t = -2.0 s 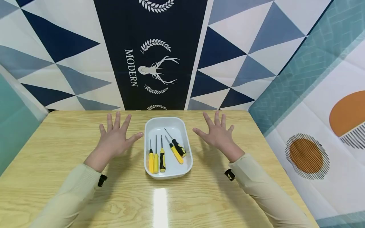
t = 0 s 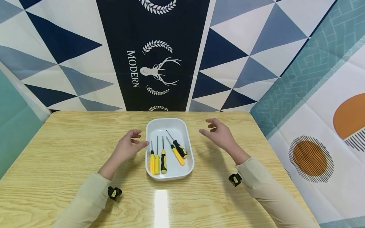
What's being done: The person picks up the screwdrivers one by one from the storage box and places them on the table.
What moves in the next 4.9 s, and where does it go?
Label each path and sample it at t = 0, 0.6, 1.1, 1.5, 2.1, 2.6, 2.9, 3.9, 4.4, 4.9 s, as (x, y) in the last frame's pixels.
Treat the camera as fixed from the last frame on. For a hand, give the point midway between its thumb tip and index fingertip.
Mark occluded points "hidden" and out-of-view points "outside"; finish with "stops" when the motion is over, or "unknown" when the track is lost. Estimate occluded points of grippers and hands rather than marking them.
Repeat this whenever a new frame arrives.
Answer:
right hand: (209, 125) (212, 126) (212, 128) (210, 130) (205, 133) (202, 136) (199, 137) (187, 141) (179, 144) (174, 149)

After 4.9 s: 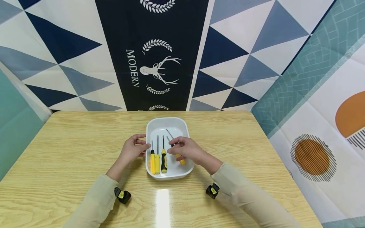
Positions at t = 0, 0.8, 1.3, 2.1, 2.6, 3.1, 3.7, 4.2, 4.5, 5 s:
right hand: (175, 148) (170, 153) stops

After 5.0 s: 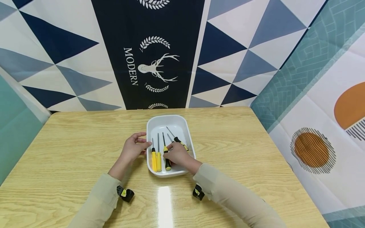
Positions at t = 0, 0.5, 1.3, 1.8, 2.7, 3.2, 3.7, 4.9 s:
black and yellow screwdriver: (167, 154) (167, 153) (168, 152) (169, 149) (174, 145) (178, 142) (183, 140) (197, 136)
right hand: (171, 153) (171, 153) (172, 152) (173, 149) (178, 144) (182, 142) (187, 139) (202, 135)

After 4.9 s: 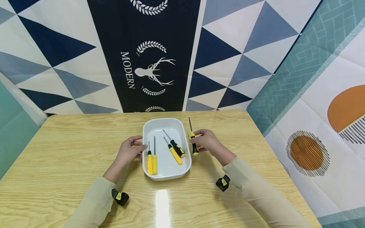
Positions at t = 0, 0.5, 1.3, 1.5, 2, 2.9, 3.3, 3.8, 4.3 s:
black and yellow screwdriver: (193, 139) (197, 138) (202, 143) (202, 144) stops
right hand: (198, 138) (202, 138) (206, 142) (207, 143) (207, 144) (207, 146) (208, 146) (209, 145) (211, 142)

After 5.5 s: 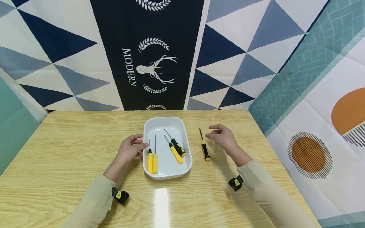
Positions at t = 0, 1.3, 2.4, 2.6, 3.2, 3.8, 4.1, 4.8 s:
right hand: (214, 131) (210, 132) (203, 134) (202, 134) (199, 135) (195, 137) (193, 137) (189, 139)

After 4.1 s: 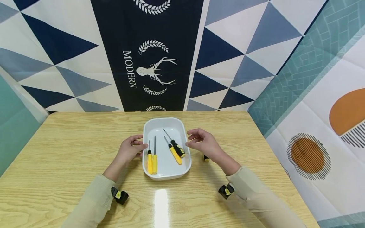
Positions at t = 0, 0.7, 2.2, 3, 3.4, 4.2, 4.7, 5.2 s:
right hand: (193, 138) (188, 140) (180, 143) (171, 147) (169, 149) (163, 152) (160, 153) (157, 154)

